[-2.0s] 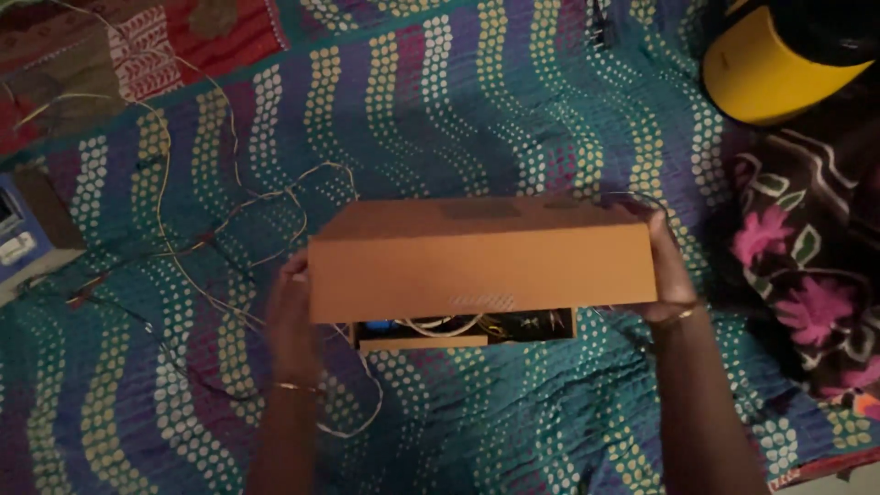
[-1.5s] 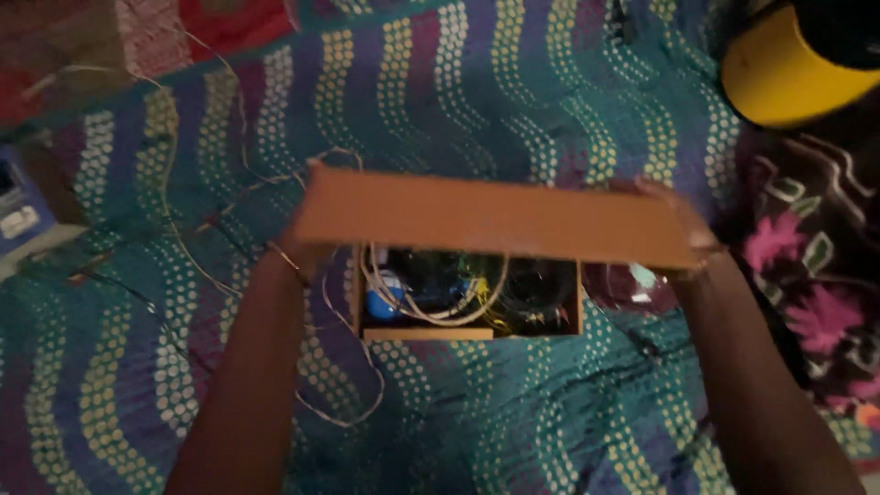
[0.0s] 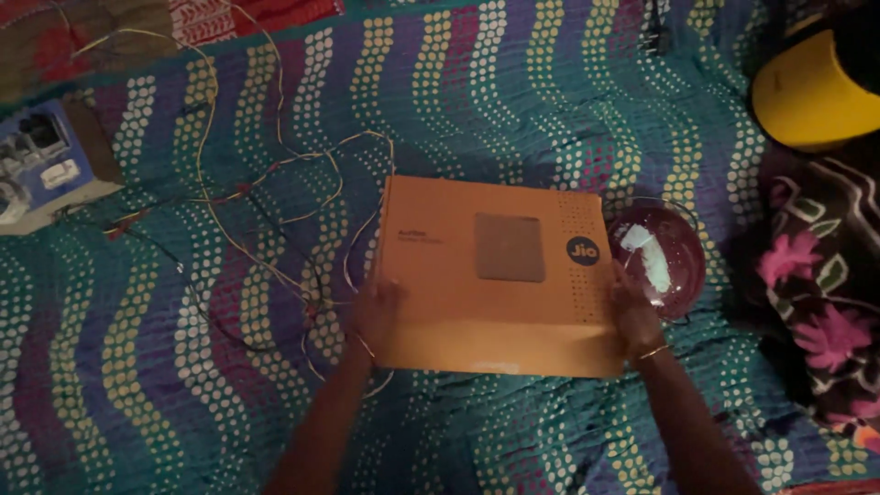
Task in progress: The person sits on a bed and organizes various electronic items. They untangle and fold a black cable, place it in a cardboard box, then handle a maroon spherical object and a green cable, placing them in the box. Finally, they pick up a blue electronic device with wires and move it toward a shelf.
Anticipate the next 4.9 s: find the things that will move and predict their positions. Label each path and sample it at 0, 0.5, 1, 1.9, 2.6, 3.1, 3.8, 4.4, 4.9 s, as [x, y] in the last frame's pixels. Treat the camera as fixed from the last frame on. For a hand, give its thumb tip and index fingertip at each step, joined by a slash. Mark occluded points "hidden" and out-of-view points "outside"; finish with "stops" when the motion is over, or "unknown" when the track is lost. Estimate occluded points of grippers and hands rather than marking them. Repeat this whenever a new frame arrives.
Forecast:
orange Jio cardboard box: [498, 275] [496, 271] [498, 273] [485, 284] [500, 259] [504, 266] [499, 288] [502, 315] [509, 312]
left hand: [394, 278]/[377, 246] [399, 287]/[383, 266] [383, 318]/[390, 297] [352, 317]/[350, 296] [423, 311]/[380, 274] [426, 307]/[393, 267] [417, 311]/[404, 297] [370, 291]/[366, 283] [371, 280]/[367, 281]
right hand: [615, 285]/[613, 261] [600, 287]/[619, 259] [428, 359]/[400, 308] [440, 357]/[404, 320] [593, 322]/[615, 302] [617, 315]/[607, 299] [598, 313]/[599, 304] [661, 329]/[628, 323] [640, 284]/[644, 256]

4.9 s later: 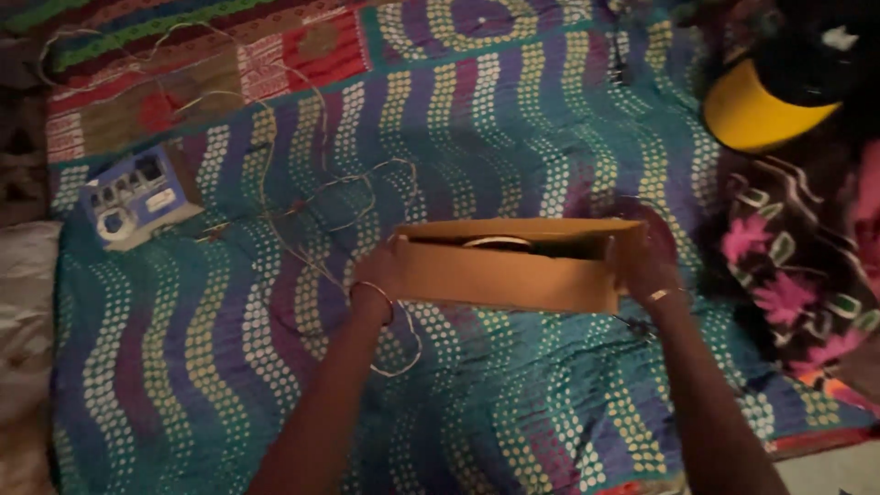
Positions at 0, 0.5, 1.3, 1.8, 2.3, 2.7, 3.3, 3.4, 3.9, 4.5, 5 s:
orange Jio cardboard box: [514, 265] [508, 267] [496, 261] [490, 259] [484, 273] [488, 271] [488, 296] [489, 304] [497, 277] [494, 227] [516, 214]
left hand: [401, 245]/[396, 251] [401, 241]/[397, 226] [498, 299]/[495, 231] [469, 284]/[492, 233] [440, 304]/[440, 240] [436, 250]/[413, 210] [388, 274]/[391, 270] [383, 288]/[388, 284] [405, 321]/[396, 302] [410, 248]/[408, 229] [438, 254]/[431, 242]
right hand: [615, 233]/[618, 215] [617, 278]/[618, 269] [639, 257]/[625, 248] [578, 247]/[593, 221] [528, 310]/[543, 247] [534, 303]/[546, 245] [589, 273]/[622, 268] [594, 297]/[621, 292] [606, 312]/[590, 301] [577, 274]/[577, 265] [577, 262]/[599, 260]

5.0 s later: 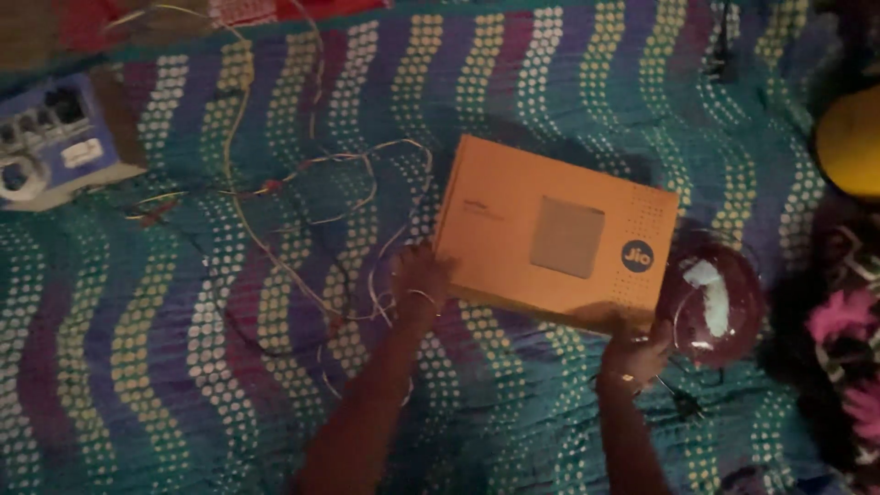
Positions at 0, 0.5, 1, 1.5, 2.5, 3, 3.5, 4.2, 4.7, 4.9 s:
orange Jio cardboard box: [553, 237] [544, 246] [550, 289] stops
blue wooden switchboard: [61, 140] [61, 140] [61, 140] outside [269, 340] [243, 338] outside hidden hidden hidden
long yellow, blue and black wire: [272, 203] [274, 247] [224, 292] [185, 412] [316, 331] [357, 310] outside hidden outside outside
left hand: [449, 274]/[441, 255] [363, 332]/[316, 299] [291, 386]/[301, 364] outside/[84, 471] [230, 361]/[232, 368] [241, 349]/[222, 343] outside unknown
right hand: [626, 311]/[651, 311] [489, 319]/[531, 267] [333, 454]/[352, 388] [380, 385]/[374, 383] [317, 403]/[334, 352] [385, 427]/[395, 403] outside/[237, 494] unknown

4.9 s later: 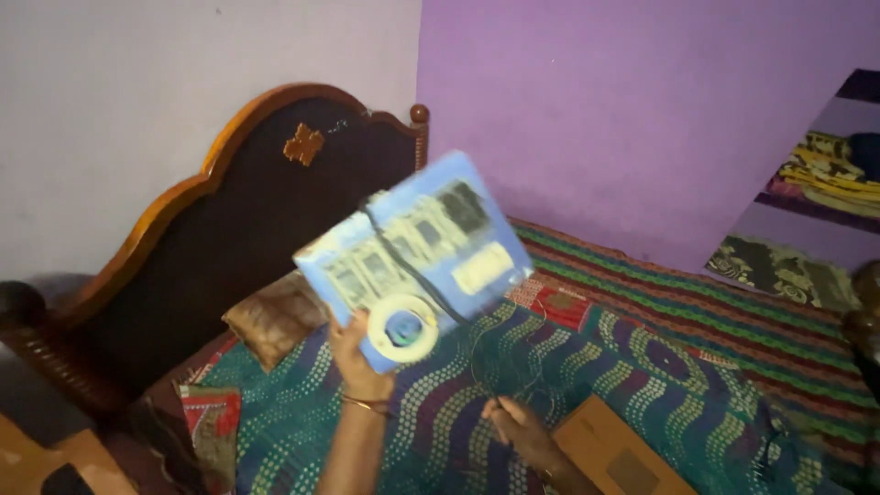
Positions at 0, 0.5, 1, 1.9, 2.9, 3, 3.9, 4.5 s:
blue wooden switchboard: [415, 263] [478, 350] [456, 289] [508, 383] [495, 381] [507, 380] [503, 400] [351, 277]
long yellow, blue and black wire: [429, 286] [510, 361] [459, 293] [506, 348] [510, 340] [505, 364] [505, 364] [365, 278]
left hand: [359, 313]/[354, 279] [430, 362]/[425, 318] [388, 324]/[390, 289] [429, 394]/[435, 336] [445, 393]/[437, 339] [431, 389]/[437, 334] [431, 403]/[431, 345] [326, 324]/[307, 303]
right hand: [494, 409]/[488, 419] [560, 323]/[559, 319] [515, 393]/[507, 394] [530, 274]/[527, 271] [527, 256]/[528, 254] [522, 277]/[519, 280] [533, 274]/[529, 281] [519, 431]/[511, 442]

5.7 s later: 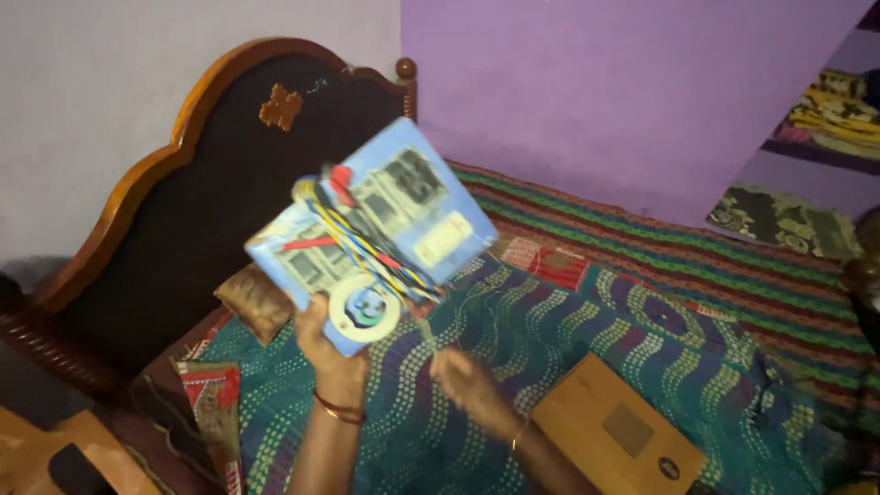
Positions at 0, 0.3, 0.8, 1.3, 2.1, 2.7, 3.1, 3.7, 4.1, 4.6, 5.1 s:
blue wooden switchboard: [373, 237] [320, 257] [512, 342] [337, 264] [367, 236] [507, 352] [436, 232] [492, 349] [454, 255] [459, 306] [508, 355]
long yellow, blue and black wire: [369, 247] [349, 247] [494, 342] [363, 261] [367, 238] [511, 352] [422, 250] [503, 345] [444, 266] [481, 304] [507, 345]
left hand: [317, 300]/[322, 269] [325, 305]/[267, 276] [417, 359]/[433, 298] [340, 309]/[290, 285] [331, 291]/[311, 265] [439, 367]/[438, 305] [364, 292]/[369, 250] [433, 371]/[426, 310] [388, 309]/[380, 271] [432, 331]/[400, 292] [415, 360]/[430, 294]
right hand: [441, 368]/[438, 378] [533, 403]/[528, 399] [527, 305]/[521, 309] [554, 412]/[541, 408] [494, 382]/[486, 386] [537, 280]/[536, 265] [495, 359]/[479, 365] [549, 287]/[550, 273] [507, 356]/[496, 365] [530, 303]/[526, 291] [540, 207]/[542, 198]

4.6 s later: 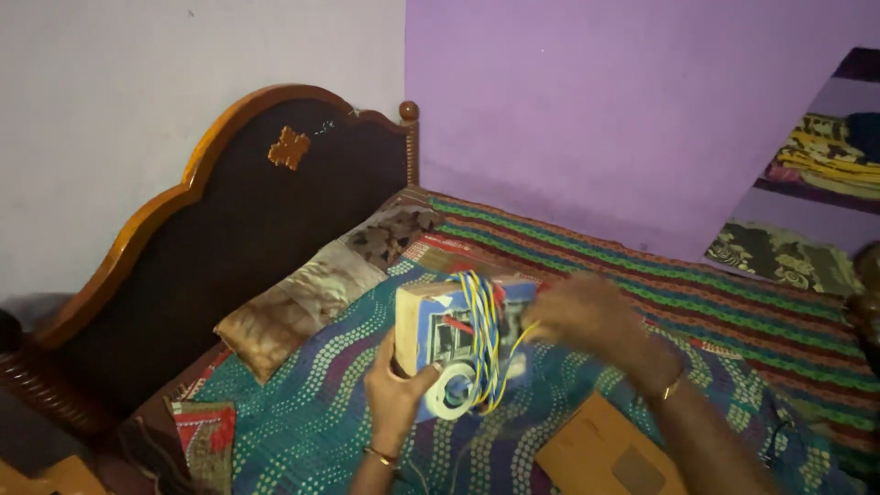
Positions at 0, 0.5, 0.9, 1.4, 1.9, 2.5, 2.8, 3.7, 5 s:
blue wooden switchboard: [463, 341] [514, 393] [462, 307] [409, 304] [518, 395] [465, 324] [459, 330] [560, 395] hidden
long yellow, blue and black wire: [485, 340] [512, 382] [454, 308] [428, 294] [530, 395] [455, 333] [453, 333] [571, 385] hidden
left hand: [436, 367]/[404, 327] [422, 399]/[436, 330] [397, 343]/[398, 311] [397, 347]/[358, 324] [450, 410]/[445, 346] [398, 366]/[418, 346] [409, 369]/[412, 344] [438, 323]/[468, 304] unknown
right hand: [533, 339]/[529, 327] [542, 245]/[543, 236] [504, 374]/[501, 375] [514, 445]/[504, 443] [548, 294]/[535, 284] [524, 363]/[512, 341] [526, 391]/[511, 357] [640, 423]/[620, 413] unknown

